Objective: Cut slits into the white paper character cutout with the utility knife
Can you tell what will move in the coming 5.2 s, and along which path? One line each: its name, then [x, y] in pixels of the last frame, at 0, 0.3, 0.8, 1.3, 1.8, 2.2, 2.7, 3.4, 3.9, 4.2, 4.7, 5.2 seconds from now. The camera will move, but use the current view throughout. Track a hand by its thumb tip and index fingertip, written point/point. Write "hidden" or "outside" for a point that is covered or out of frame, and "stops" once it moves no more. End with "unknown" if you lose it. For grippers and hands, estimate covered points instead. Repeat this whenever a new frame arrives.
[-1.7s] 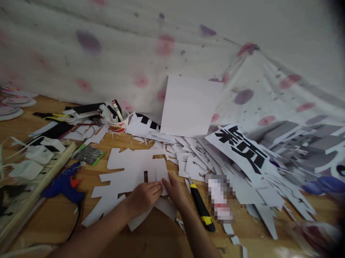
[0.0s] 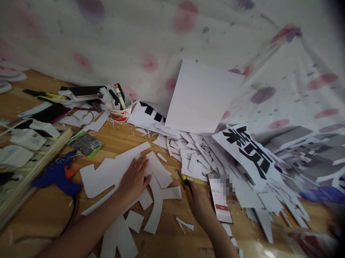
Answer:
yellow and black utility knife: [187, 183] [160, 173] [158, 173] [157, 170] [155, 171] [159, 173] [161, 178] [168, 186] [170, 187] [172, 188] [181, 188] [210, 205]
right hand: [187, 186]/[183, 182] [164, 176]/[160, 165] [163, 177]/[159, 165] [164, 174]/[157, 162] [166, 176]/[158, 163] [170, 184]/[159, 166] [175, 190]/[164, 172] [183, 198]/[169, 179] [186, 198]/[171, 181] [188, 202]/[172, 182] [195, 199]/[180, 178] [183, 185]/[185, 178]

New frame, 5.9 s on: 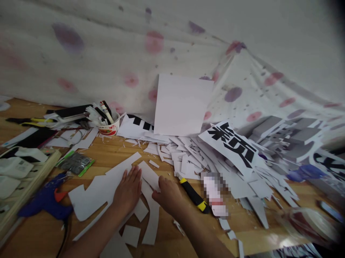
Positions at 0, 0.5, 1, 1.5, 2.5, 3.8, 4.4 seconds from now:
white paper character cutout: [117, 197] [119, 199] [117, 201] [118, 203] [132, 172] [127, 180] [130, 192]
left hand: [140, 180]/[141, 170] [139, 181]/[141, 170] [133, 177]/[138, 167] [115, 169]/[117, 160] unknown
right hand: [158, 191]/[158, 185] [150, 175]/[155, 174] [164, 172]/[166, 172] [155, 191]/[158, 183] [171, 180]/[171, 175] [165, 177]/[165, 181] [168, 181]/[167, 185]

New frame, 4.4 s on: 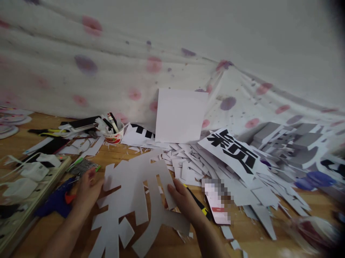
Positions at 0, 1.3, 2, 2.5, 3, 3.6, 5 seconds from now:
white paper character cutout: [133, 193] [132, 193] [125, 189] [125, 190] [125, 192] [128, 192] [139, 180]
yellow and black utility knife: [197, 203] [189, 193] [166, 177] [166, 181] [166, 182] [181, 178] [186, 180]
left hand: [106, 174]/[100, 167] [163, 153]/[159, 162] [160, 147]/[148, 156] [161, 147]/[150, 157] [163, 150]/[151, 159] [167, 151]/[157, 162] [150, 194]/[153, 191]
right hand: [167, 183]/[167, 188] [188, 196]/[188, 189] [160, 181]/[161, 181] [161, 182]/[162, 185] [160, 188]/[162, 187] [185, 180]/[174, 179] [185, 175]/[185, 172]

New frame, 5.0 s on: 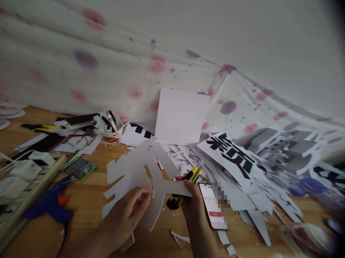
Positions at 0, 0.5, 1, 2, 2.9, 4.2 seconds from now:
white paper character cutout: [137, 183] [137, 181] [136, 167] [133, 172] [133, 173] [129, 173]
yellow and black utility knife: [186, 185] [186, 185] [170, 203] [155, 191] [164, 190] [165, 195]
left hand: [149, 199]/[152, 195] [160, 181]/[155, 192] [153, 166]/[154, 178] [147, 166]/[154, 178] [148, 167]/[151, 182] [144, 165]/[146, 179]
right hand: [186, 180]/[185, 177] [187, 180]/[182, 177] [172, 206]/[169, 194] [161, 195]/[153, 185] [157, 192]/[160, 189] [155, 196]/[157, 190]

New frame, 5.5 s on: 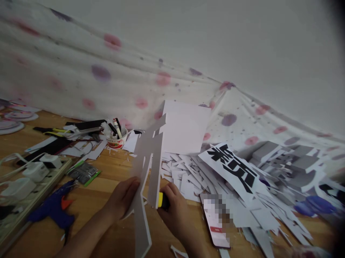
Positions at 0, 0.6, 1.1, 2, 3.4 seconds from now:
white paper character cutout: [144, 172] [144, 174] [147, 176] [143, 179] [146, 188]
yellow and black utility knife: [163, 201] [158, 196] [166, 187] [188, 184] [192, 184]
left hand: [140, 181]/[138, 195] [138, 180]/[136, 195] [141, 185]/[140, 201] [150, 200]/[144, 209] [145, 199]/[139, 202]
right hand: [163, 206]/[158, 198] [161, 198]/[156, 190] [166, 191]/[162, 185] [179, 179]/[177, 176] [181, 181]/[182, 177]

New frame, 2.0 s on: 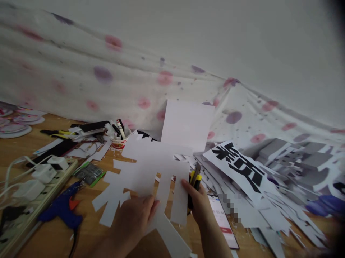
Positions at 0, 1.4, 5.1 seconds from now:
white paper character cutout: [148, 179] [152, 188] [149, 188]
left hand: [156, 200]/[150, 209] [151, 200]/[145, 202] [142, 198]/[138, 203]

